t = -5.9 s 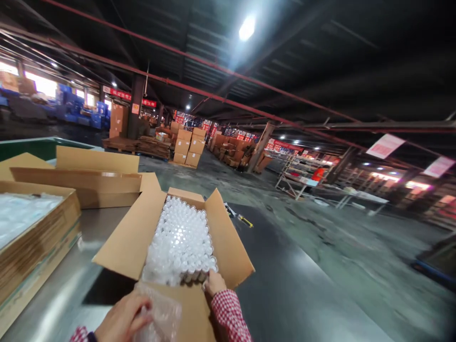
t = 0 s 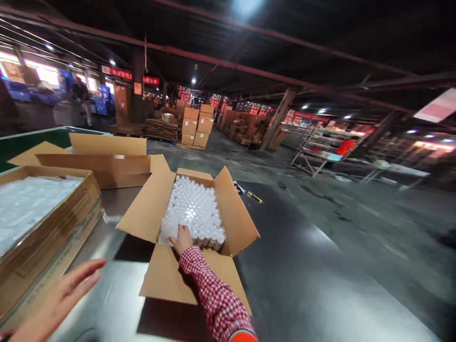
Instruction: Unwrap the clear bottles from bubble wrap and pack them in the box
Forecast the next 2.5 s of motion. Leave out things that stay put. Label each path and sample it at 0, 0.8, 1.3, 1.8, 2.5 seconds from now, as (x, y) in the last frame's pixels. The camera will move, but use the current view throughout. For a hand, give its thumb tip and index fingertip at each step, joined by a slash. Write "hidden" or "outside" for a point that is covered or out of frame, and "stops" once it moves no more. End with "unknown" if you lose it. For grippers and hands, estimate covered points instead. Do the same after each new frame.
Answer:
clear bubble wrap pouch: (171, 231) (174, 253) (178, 241) (169, 263) (174, 287)
left hand: (99, 275)/(105, 261) (164, 238)/(166, 233) (178, 254)/(174, 246) (163, 246)/(159, 235) (165, 262)/(171, 241)
right hand: (170, 237)/(177, 225) (193, 238)/(190, 235) (204, 246)/(201, 244) (178, 257)/(175, 265) (203, 236)/(200, 231)

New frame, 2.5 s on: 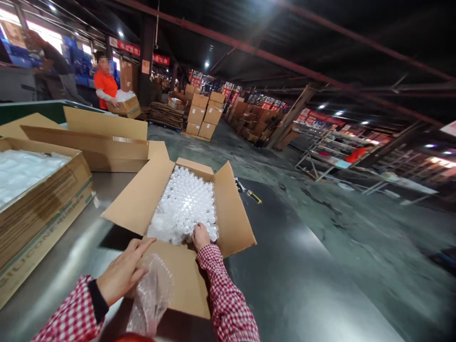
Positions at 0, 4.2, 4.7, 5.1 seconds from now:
clear bubble wrap pouch: hidden (161, 223) (166, 222) (153, 245)
left hand: (144, 266)/(155, 242) (107, 213)/(108, 207) (146, 221)/(143, 207) (158, 233)/(152, 218)
right hand: (194, 234)/(192, 229) (169, 226)/(168, 224) (185, 231)/(176, 227) (162, 257)/(159, 260)

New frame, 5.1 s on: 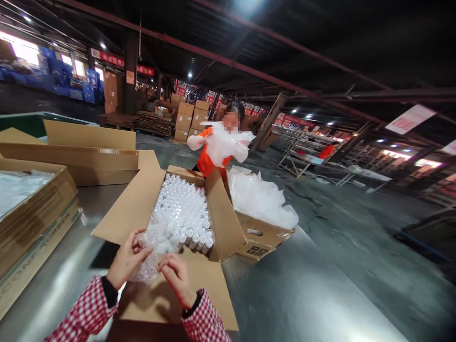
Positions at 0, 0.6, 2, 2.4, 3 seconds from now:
clear bubble wrap pouch: (151, 258) (154, 245) (160, 246) (158, 245) (167, 251)
small clear bottle with white cap: hidden (188, 236) (171, 237) stops
left hand: (156, 245)/(148, 230) (146, 243)/(147, 243) (166, 220)/(161, 219) unknown
right hand: (161, 269)/(158, 273) (183, 235)/(183, 231) (182, 231)/(184, 230) (180, 234)/(182, 232) (170, 244)/(169, 234)

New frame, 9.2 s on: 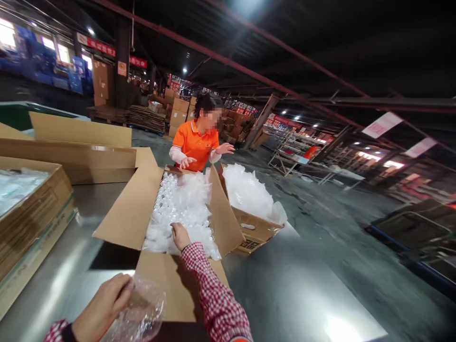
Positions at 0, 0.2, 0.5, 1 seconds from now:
clear bubble wrap pouch: (138, 312) (123, 300) (119, 286) (113, 286)
left hand: (134, 283)/(134, 292) (134, 276)/(123, 290) (122, 249)/(123, 244) (116, 250)/(113, 255)
right hand: (173, 232)/(170, 229) (177, 237)/(180, 235) (175, 234)/(178, 231) (182, 231)/(186, 226)

